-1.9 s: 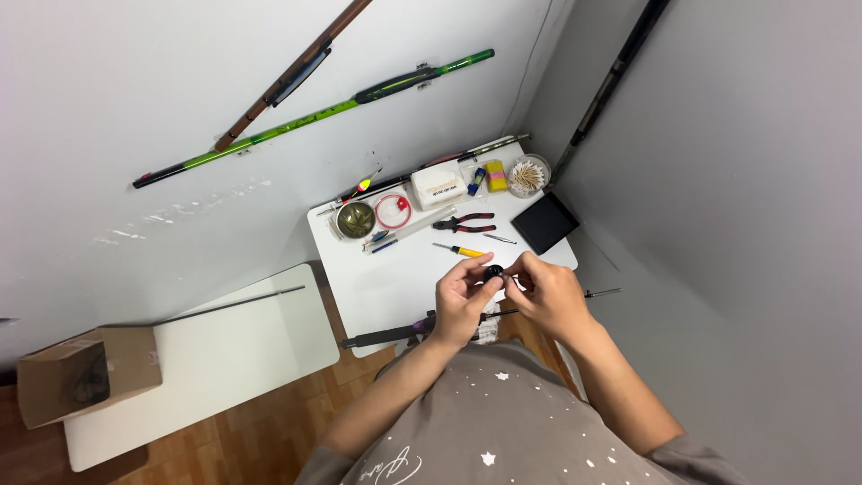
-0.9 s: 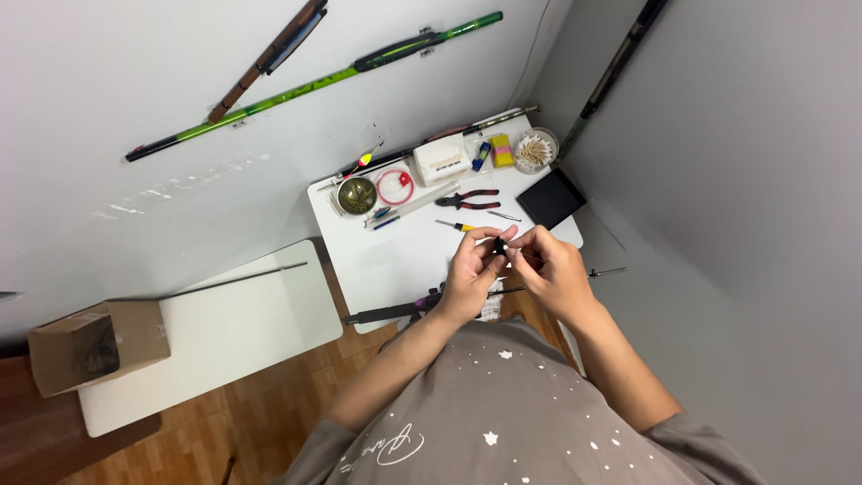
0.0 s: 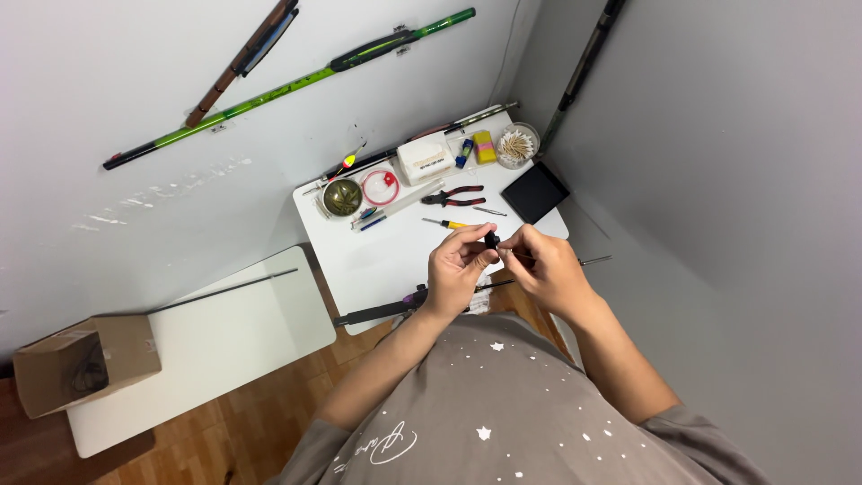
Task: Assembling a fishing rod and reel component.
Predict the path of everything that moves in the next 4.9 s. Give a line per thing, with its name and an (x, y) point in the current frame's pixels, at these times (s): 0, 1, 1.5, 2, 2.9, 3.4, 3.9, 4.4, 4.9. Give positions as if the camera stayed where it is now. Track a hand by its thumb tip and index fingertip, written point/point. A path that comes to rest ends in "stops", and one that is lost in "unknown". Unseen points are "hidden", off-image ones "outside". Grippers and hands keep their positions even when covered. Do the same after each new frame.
wooden cotton swab: (506, 249) (508, 247) (510, 248) (523, 241) (511, 238) (511, 243) (511, 248) (509, 250) (516, 240)
left hand: (495, 255)/(491, 227) (498, 257)/(499, 240) (491, 255)/(488, 227) (480, 250)/(493, 224) (486, 252)/(494, 226) (478, 245)/(486, 219) (491, 251)/(494, 224) stops
right hand: (504, 251)/(511, 250) (510, 250)/(516, 254) (513, 251)/(516, 254) (512, 238)/(517, 234) (506, 238)/(517, 232) (503, 244)/(510, 236) (500, 248)/(509, 242) (499, 252)/(508, 246) (506, 238)/(510, 236)

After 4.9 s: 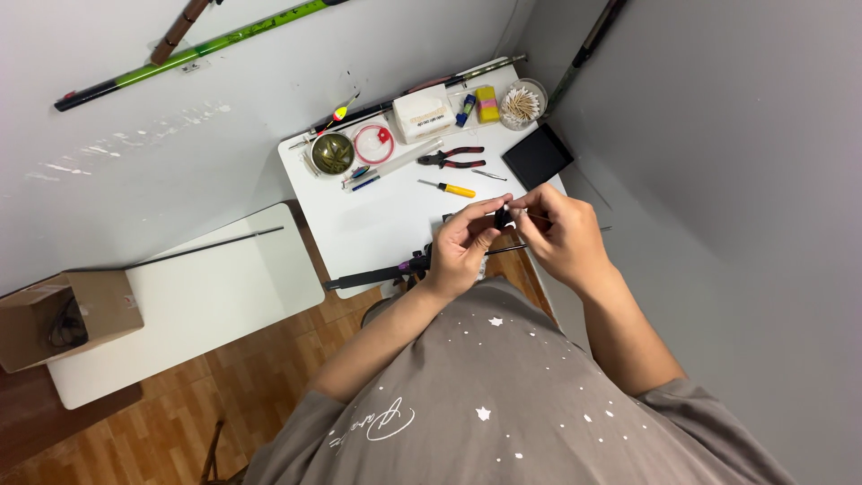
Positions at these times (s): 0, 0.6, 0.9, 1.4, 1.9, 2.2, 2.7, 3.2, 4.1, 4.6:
black round reel drag knob: (502, 217) (497, 213) (487, 203) (489, 205) (501, 205) (502, 208) (502, 211) (496, 206) stops
wooden cotton swab: (527, 213) (531, 197) (526, 213) (518, 217) (531, 200) (531, 203) (527, 202) (541, 196) (545, 194) (557, 186)
left hand: (497, 230)/(503, 201) (492, 228)/(497, 199) (486, 220)/(483, 192) (487, 222)/(484, 195) (496, 218)/(500, 188) (496, 221)/(502, 191) (496, 221)/(504, 191) (485, 217)/(496, 189) stops
right hand: (516, 210)/(520, 208) (528, 197)/(531, 197) (515, 210)/(520, 209) (507, 216)/(514, 216) (520, 198)/(524, 195) (520, 202)/(524, 196) (521, 202)/(522, 197) (527, 198)/(529, 187) (540, 187)/(518, 187) (569, 178)/(558, 178)

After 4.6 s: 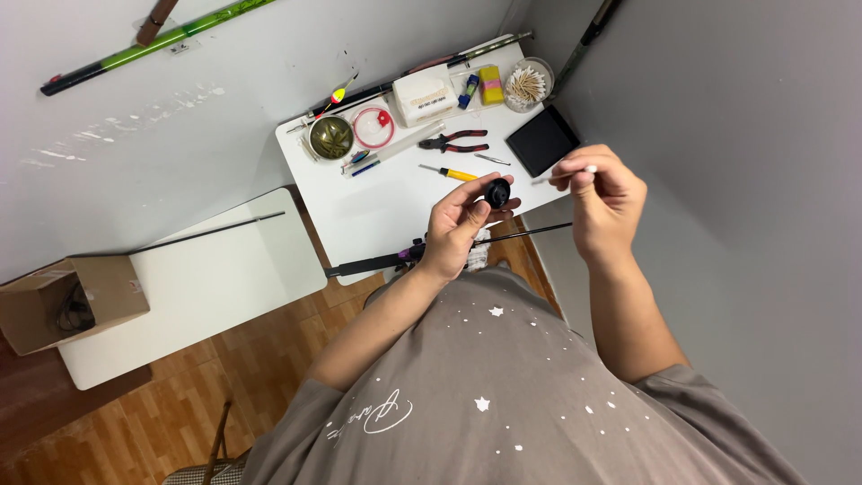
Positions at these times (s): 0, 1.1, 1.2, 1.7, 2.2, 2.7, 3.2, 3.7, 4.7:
wooden cotton swab: (563, 175) (536, 184) (541, 184) (530, 192) (527, 199) (523, 200) (516, 199) (520, 193) (526, 199)
left hand: (485, 201)/(499, 175) (485, 206)/(500, 178) (480, 200)/(496, 174) (484, 204)/(500, 178) (485, 204)/(491, 172) (489, 205)/(491, 175) (492, 205)/(490, 173) (498, 214)/(502, 178) (484, 205)/(492, 168)
right hand: (576, 167)/(564, 167) (548, 180)/(539, 177) (556, 178)/(545, 176) (540, 192)/(535, 184) (537, 195)/(529, 186) (534, 198)/(528, 189) (527, 193)/(519, 188) (531, 188)/(524, 183) (540, 197)/(530, 186)

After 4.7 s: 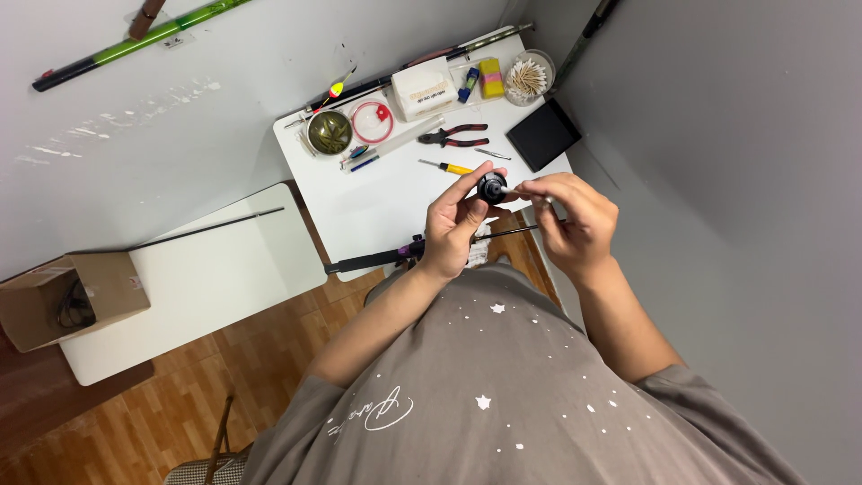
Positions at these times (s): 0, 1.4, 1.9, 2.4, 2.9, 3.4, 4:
black round reel drag knob: (492, 187) (494, 189) (454, 180) (416, 191) (433, 197) (439, 208) hidden
wooden cotton swab: (525, 194) (529, 192) (541, 165) (502, 174) (493, 167) (477, 171) (481, 196)
left hand: (482, 201)/(491, 163) (485, 204)/(494, 166) (449, 187)/(452, 158) (418, 196)/(419, 179) (438, 208)/(420, 181) (439, 215)/(444, 198) (459, 244)/(453, 216)
right hand: (539, 192)/(529, 181) (542, 187)/(532, 182) (547, 152)/(540, 144) (495, 178)/(499, 170) (497, 171)/(497, 163) (481, 186)/(483, 170) (483, 201)/(478, 201)

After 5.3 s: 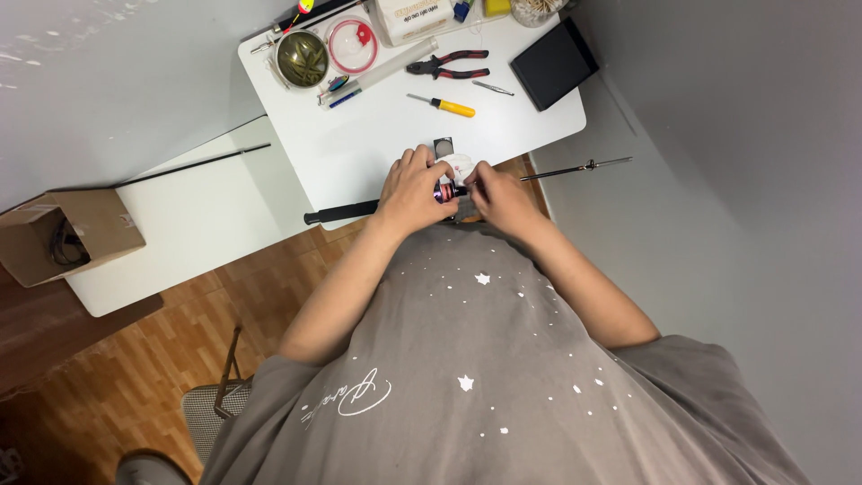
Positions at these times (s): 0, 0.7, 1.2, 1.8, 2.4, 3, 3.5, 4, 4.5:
black round reel drag knob: hidden hidden hidden hidden (418, 157) (481, 144) (461, 190) stops
wooden cotton swab: (466, 187) (462, 193) (463, 196) (480, 180) (498, 113) stops
left hand: (451, 204)/(446, 178) (450, 208)/(446, 180) (449, 208)/(446, 181) (450, 209)/(446, 183) (424, 166)/(420, 119) (487, 180)/(478, 112) (442, 216)/(431, 160) (444, 214)/(432, 167) (444, 222)/(434, 163)
right hand: (472, 189)/(476, 181) (467, 189)/(467, 187) (466, 195)/(465, 201) (482, 180)/(478, 178) (503, 121)/(507, 108) (486, 151)/(490, 130) (465, 206)/(461, 182) stops

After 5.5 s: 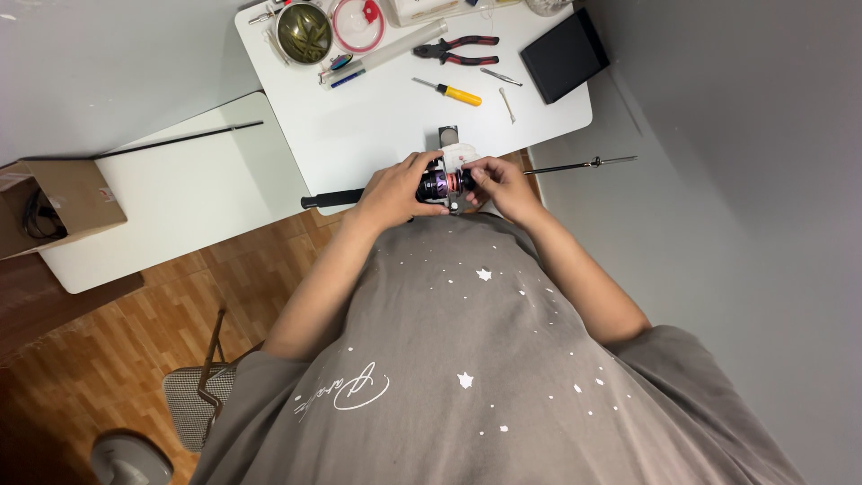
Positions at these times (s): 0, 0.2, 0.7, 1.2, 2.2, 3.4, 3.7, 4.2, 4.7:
left hand: (445, 215)/(440, 152) (445, 214)/(440, 152) (446, 214)/(440, 153) (446, 215)/(440, 154) (445, 214)/(440, 153) (441, 208)/(429, 145) (435, 162)/(413, 176) (451, 197)/(459, 149) (452, 193)/(458, 147)
right hand: (474, 171)/(463, 170) (473, 178)/(467, 170) (473, 190)/(468, 169) (472, 196)/(466, 169) (473, 167)/(470, 177) (475, 176)/(471, 179) (471, 187)/(470, 178) (469, 168)/(474, 188) (473, 186)/(472, 173)

